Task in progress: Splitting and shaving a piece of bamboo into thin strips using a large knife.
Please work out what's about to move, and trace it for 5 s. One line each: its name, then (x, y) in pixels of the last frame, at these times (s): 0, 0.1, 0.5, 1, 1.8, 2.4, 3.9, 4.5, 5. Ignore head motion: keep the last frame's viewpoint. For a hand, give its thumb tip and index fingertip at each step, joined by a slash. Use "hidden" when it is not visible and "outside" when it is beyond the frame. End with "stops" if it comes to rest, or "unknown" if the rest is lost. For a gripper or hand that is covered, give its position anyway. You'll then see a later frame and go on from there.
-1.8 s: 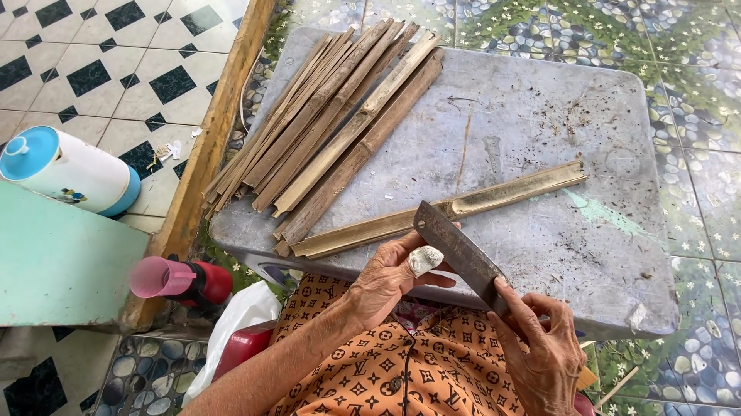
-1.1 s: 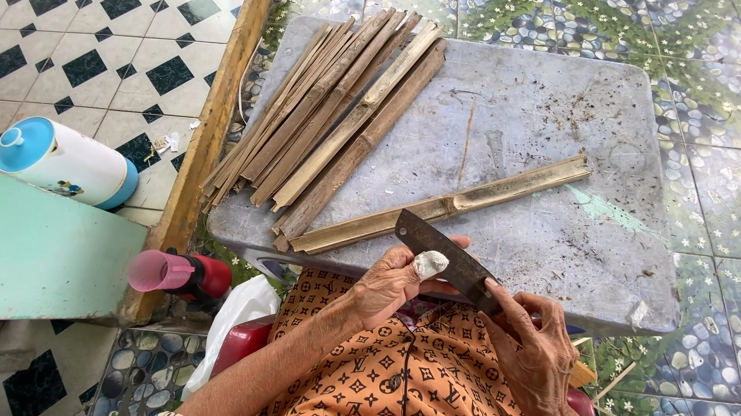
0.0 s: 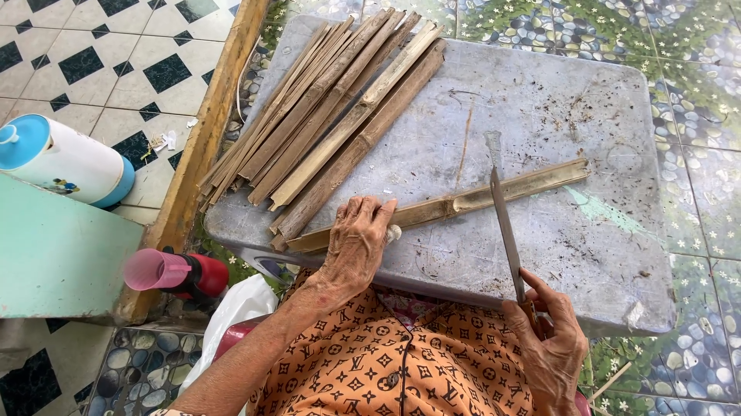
large knife with wooden handle: (513, 260) (514, 260) (541, 269) (556, 271) (585, 286) (559, 285) (576, 294) (508, 285) (526, 277)
split bamboo piece: (440, 208) (443, 211) (439, 247) (441, 288) (440, 290) (438, 288) (441, 286) (433, 287) (421, 290)
left hand: (382, 223)/(392, 196) (389, 221)/(388, 216) (388, 261)/(384, 261) (390, 307)/(398, 285) (391, 306)/(393, 297) (385, 313)/(394, 286) (399, 305)/(388, 306) (394, 306)/(385, 307) (369, 310)/(382, 303)
right hand: (509, 303)/(527, 271) (511, 303)/(528, 271) (543, 300)/(548, 276) (557, 300)/(567, 271) (592, 302)/(620, 259) (569, 304)/(600, 262) (581, 315)/(608, 285) (528, 326)/(539, 284) (520, 308)/(559, 260)

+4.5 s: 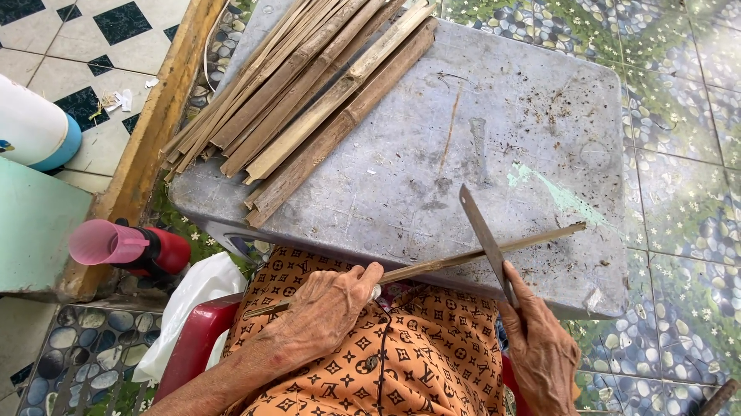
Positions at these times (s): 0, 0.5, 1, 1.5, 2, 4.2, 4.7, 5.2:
large knife with wooden handle: (499, 268) (520, 261) (540, 265) (601, 248) (570, 249) (519, 188) stops
split bamboo piece: (419, 269) (408, 271) (395, 258) (409, 227) (373, 251) (333, 240) (331, 237) (308, 228)
left hand: (378, 287)/(368, 288) (354, 290)/(367, 284) (356, 264)/(364, 250) (382, 288)/(386, 278) (388, 268)/(405, 247) (327, 249)/(344, 229) (325, 246)/(342, 228) (309, 234)/(329, 221)
right hand: (503, 309)/(516, 270) (498, 292)/(537, 247) (502, 276)/(518, 245) (533, 257)/(533, 248) (516, 264)/(516, 239) unknown

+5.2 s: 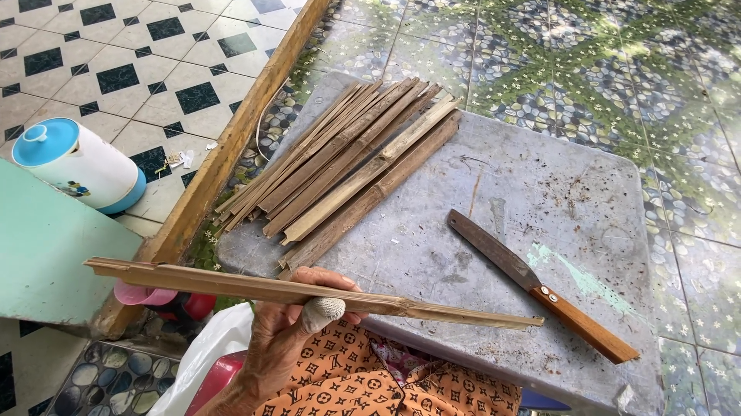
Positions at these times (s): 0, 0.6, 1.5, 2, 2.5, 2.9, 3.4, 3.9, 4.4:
large knife with wooden handle: (523, 277) (526, 278) (477, 330) (480, 342) (523, 320) (552, 307) (554, 312) (551, 311) (543, 309)
split bamboo piece: (330, 298) (347, 260) (372, 325) (367, 334) (374, 334) (348, 351) (346, 344) stops
left hand: (330, 304)/(349, 292) (356, 270)/(368, 257) (382, 343)/(372, 317) (376, 355)/(373, 327) (380, 356)/(371, 332) (350, 377)/(352, 349) (345, 366)/(347, 343) (344, 363)/(344, 340) (352, 367)/(353, 341)
right hand: (672, 298)/(699, 248) (544, 315)/(567, 276) (507, 401)/(505, 359) (508, 410)/(502, 375) (538, 374)/(539, 344) (568, 346)/(552, 335) (558, 334)/(540, 337) (556, 333)/(541, 338) (551, 335)/(531, 338)

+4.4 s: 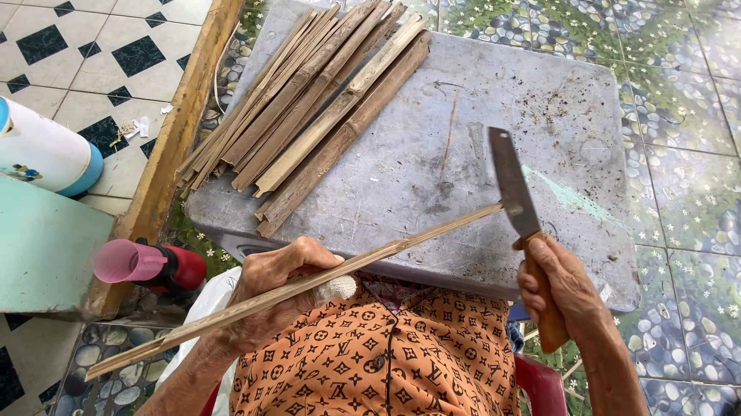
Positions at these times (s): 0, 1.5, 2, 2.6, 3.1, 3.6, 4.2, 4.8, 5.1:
large knife with wooden handle: (526, 221) (472, 262) (451, 275) (500, 211) (513, 186) (549, 179) (502, 220) (458, 222) (479, 217)
split bamboo piece: (326, 276) (317, 275) (334, 278) (341, 275) (404, 257) (441, 238) (413, 207) (430, 208) (434, 207)
left hand: (339, 293)/(339, 271) (334, 287)/(334, 268) (348, 292)/(347, 271) (360, 282)/(363, 269) (378, 314)/(385, 246) (314, 308)/(343, 268) (312, 281)/(332, 243) (334, 280)/(349, 247) (334, 284)/(345, 250)
right hand: (535, 245)/(516, 252) (481, 287)/(466, 303) (465, 301)/(450, 314) (491, 244)/(484, 236) (498, 213)/(495, 198) (526, 206)/(528, 195) (510, 247)/(503, 231) (468, 240)/(462, 239) (482, 228)/(476, 237)

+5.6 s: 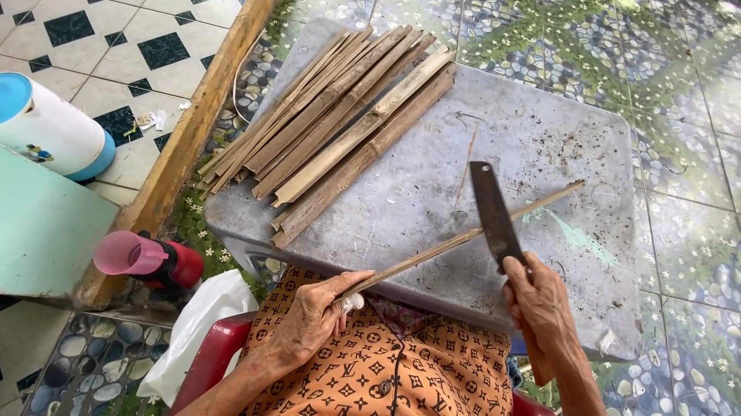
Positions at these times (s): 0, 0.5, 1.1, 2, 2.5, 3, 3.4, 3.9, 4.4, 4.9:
large knife with wooden handle: (506, 251) (451, 275) (463, 269) (457, 267) (455, 272) (424, 282) (419, 281) (405, 271) (387, 268) (375, 271)
split bamboo piece: (461, 239) (458, 238) (460, 237) (459, 236) (458, 237) (457, 237) (451, 237) (438, 235) stops
left hand: (350, 301)/(370, 273) (356, 301)/(371, 271) (356, 303)/(370, 280) (362, 303)/(369, 284) (365, 305)/(368, 282) (359, 301)/(368, 284) (363, 297)/(358, 290) (355, 286)/(355, 280) (344, 286)/(353, 277) (352, 285)/(351, 279)
right hand: (511, 264)/(500, 269) (460, 290)/(452, 297) (468, 290)/(468, 290) (461, 282)/(458, 289) (460, 289)/(455, 292) (432, 299)/(427, 296) (427, 299)/(424, 297) (413, 290)/(407, 286) (392, 283)/(384, 285) (384, 287)/(379, 284)

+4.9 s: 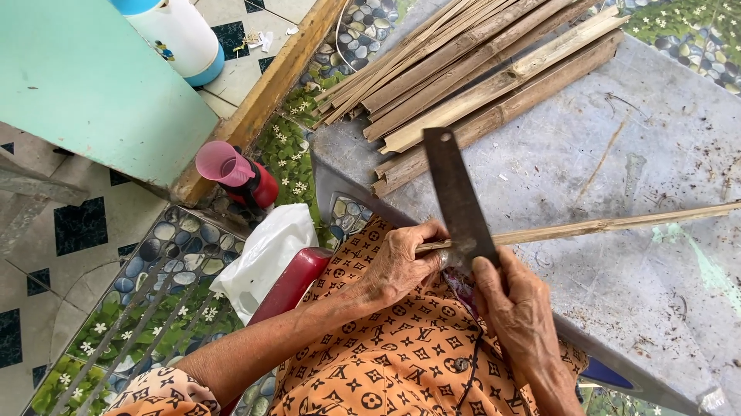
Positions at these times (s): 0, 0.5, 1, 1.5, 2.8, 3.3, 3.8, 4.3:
large knife with wooden handle: (477, 247) (511, 247) (655, 260) (671, 260) outside outside (674, 260) (579, 281)
split bamboo piece: (577, 229) (579, 230) (581, 241) (589, 235) (562, 256) (559, 256) (570, 255) (575, 255)
left hand: (453, 255)/(454, 248) (460, 259)/(457, 246) (440, 242)/(440, 239) (452, 253)/(491, 240) (421, 282)/(452, 252) (429, 287)/(454, 253) (441, 287)/(460, 254) (435, 282)/(459, 255)
right hand: (485, 267)/(475, 261) (513, 257)/(503, 274) (653, 264)/(642, 278) (666, 266)/(646, 276) outside outside/(740, 262) (684, 275)/(676, 269) (593, 293)/(582, 305)

